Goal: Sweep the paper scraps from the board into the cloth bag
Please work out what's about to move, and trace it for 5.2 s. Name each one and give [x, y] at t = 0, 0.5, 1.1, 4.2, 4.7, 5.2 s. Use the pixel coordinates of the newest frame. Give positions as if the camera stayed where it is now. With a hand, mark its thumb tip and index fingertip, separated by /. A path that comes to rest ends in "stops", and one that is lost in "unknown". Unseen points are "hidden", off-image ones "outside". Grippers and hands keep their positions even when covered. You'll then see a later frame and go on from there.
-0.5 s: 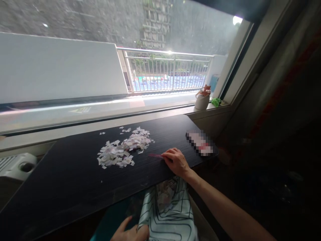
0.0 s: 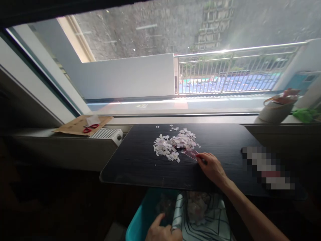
pink plastic comb: [192, 155] [192, 160] [184, 163] [179, 155] [183, 160] [182, 162]
teal plastic bin: hidden [152, 215] [145, 216] hidden hidden [139, 223]
striped cloth bag: hidden [200, 216] [194, 215] hidden hidden [189, 217]
right hand: [199, 158]/[195, 158] [198, 161]/[195, 162] [193, 163]/[189, 164] [185, 158]/[183, 160] [190, 163]/[187, 165] [190, 164]/[187, 167]

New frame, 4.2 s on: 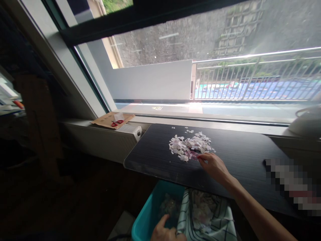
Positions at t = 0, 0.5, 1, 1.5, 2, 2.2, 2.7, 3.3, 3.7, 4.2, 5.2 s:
pink plastic comb: [193, 155] [198, 160] [196, 161] [199, 163] [204, 175] [202, 172] [206, 184] [204, 167] [204, 172] [205, 173] [205, 183]
right hand: [200, 159]/[197, 160] [204, 164]/[201, 166] [204, 165]/[201, 167] [208, 165]/[205, 169] [212, 174]/[209, 179] [212, 176]/[208, 180] [214, 183]/[212, 188] [212, 169]/[210, 174] [212, 174]/[210, 179] [213, 174]/[212, 179] [215, 184]/[212, 189]

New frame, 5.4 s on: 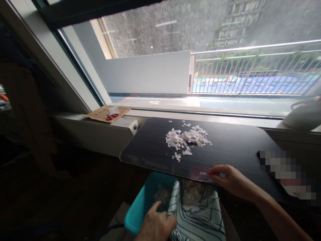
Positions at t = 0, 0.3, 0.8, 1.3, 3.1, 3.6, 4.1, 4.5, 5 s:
pink plastic comb: [202, 173] [196, 161] [189, 157] [193, 154] [181, 154] [178, 153] [177, 154] [182, 154] [179, 157]
teal plastic bin: [150, 198] [159, 200] [167, 200] [167, 200] [164, 199] stops
striped cloth bag: [196, 208] [206, 210] [214, 208] [213, 208] [211, 211] [210, 211] [209, 210] [211, 206] [210, 206]
left hand: [168, 230]/[171, 231] [175, 229]/[176, 232] [183, 229]/[182, 234] [184, 227]/[182, 232] [181, 226]/[180, 231] unknown
right hand: [210, 174]/[208, 179] [204, 162]/[201, 165] [196, 159]/[194, 162] [200, 157]/[198, 161] [188, 156]/[185, 159] [185, 155]/[183, 158] [184, 155]/[182, 158] [188, 156]/[187, 159] [186, 159]/[184, 162]

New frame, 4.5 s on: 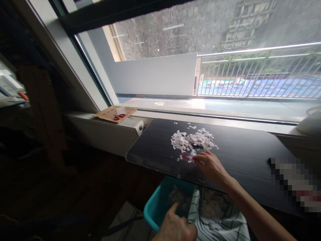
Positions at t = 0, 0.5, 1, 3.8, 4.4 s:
pink plastic comb: [188, 157] [185, 160] [186, 176] [220, 158] [206, 155]
teal plastic bin: [169, 201] [168, 201] [166, 199] [190, 196] [168, 196]
striped cloth bag: [217, 214] [216, 213] [213, 214] [233, 214] [214, 213]
left hand: [185, 229]/[184, 233] [185, 231]/[185, 232] [184, 234]/[184, 229] [209, 228]/[218, 229] [188, 233]/[190, 231]
right hand: [194, 160]/[192, 163] [192, 162]/[189, 165] [194, 174]/[193, 180] [229, 165]/[224, 165] [215, 160]/[211, 162]

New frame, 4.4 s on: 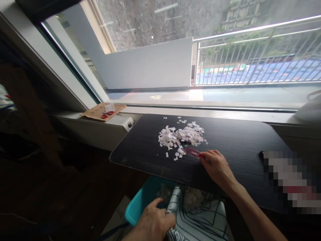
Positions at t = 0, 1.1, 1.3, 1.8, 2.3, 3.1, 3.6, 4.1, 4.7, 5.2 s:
pink plastic comb: [193, 153] [193, 164] [193, 172] [193, 156] [193, 146] [191, 151] [193, 149] [191, 151] [194, 158] [191, 175]
teal plastic bin: [150, 197] [141, 198] [141, 198] [140, 198] [141, 196] [140, 197] [140, 198] stops
striped cloth bag: [198, 214] [186, 212] [186, 213] [186, 211] [186, 209] [186, 209] [185, 210] [184, 211] [185, 212] [184, 215]
left hand: [168, 235]/[170, 234] [157, 233]/[159, 229] [156, 235]/[159, 230] [160, 226]/[160, 226] [165, 229]/[160, 226] [163, 231]/[160, 227] [159, 232]/[158, 228] [160, 232]/[159, 228] [155, 234]/[159, 230] [152, 237]/[159, 231]
right hand: [201, 158]/[198, 159] [201, 169]/[199, 173] [200, 174]/[198, 177] [201, 161]/[198, 163] [200, 150]/[197, 152] [198, 153]/[195, 154] [200, 152]/[198, 154] [197, 153]/[194, 154] [203, 161]/[200, 162] [200, 172]/[198, 176]

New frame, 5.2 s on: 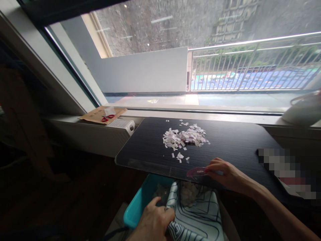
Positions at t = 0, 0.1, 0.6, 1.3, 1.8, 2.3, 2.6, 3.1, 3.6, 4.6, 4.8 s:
pink plastic comb: [198, 172] [198, 160] [196, 163] [197, 161] [197, 160] [187, 156] [185, 161] [186, 165] [187, 174] [186, 164] [188, 163]
teal plastic bin: [148, 197] [148, 198] [147, 198] [159, 199] [164, 198] [165, 199] [165, 199] [164, 199] [164, 200] [139, 198] [149, 198]
striped cloth bag: [194, 211] [194, 211] [194, 212] [207, 212] [212, 211] [213, 212] [213, 212] [213, 213] [213, 214] [185, 207] [195, 208]
left hand: [165, 235]/[171, 228] [165, 236]/[170, 230] [165, 238]/[170, 230] outside/[180, 232] [186, 239]/[185, 228] outside/[187, 229] outside/[187, 229] outside/[187, 229] outside/[186, 229] [157, 233]/[162, 228] [167, 238]/[170, 231]
right hand: [207, 169]/[204, 173] [207, 163]/[204, 166] [204, 166]/[202, 170] [204, 163]/[201, 166] [204, 163]/[202, 166] [194, 159]/[192, 162] [192, 161]/[189, 164] [194, 166]/[192, 171] [195, 175]/[194, 181] [195, 164]/[192, 167] [195, 166]/[193, 170]

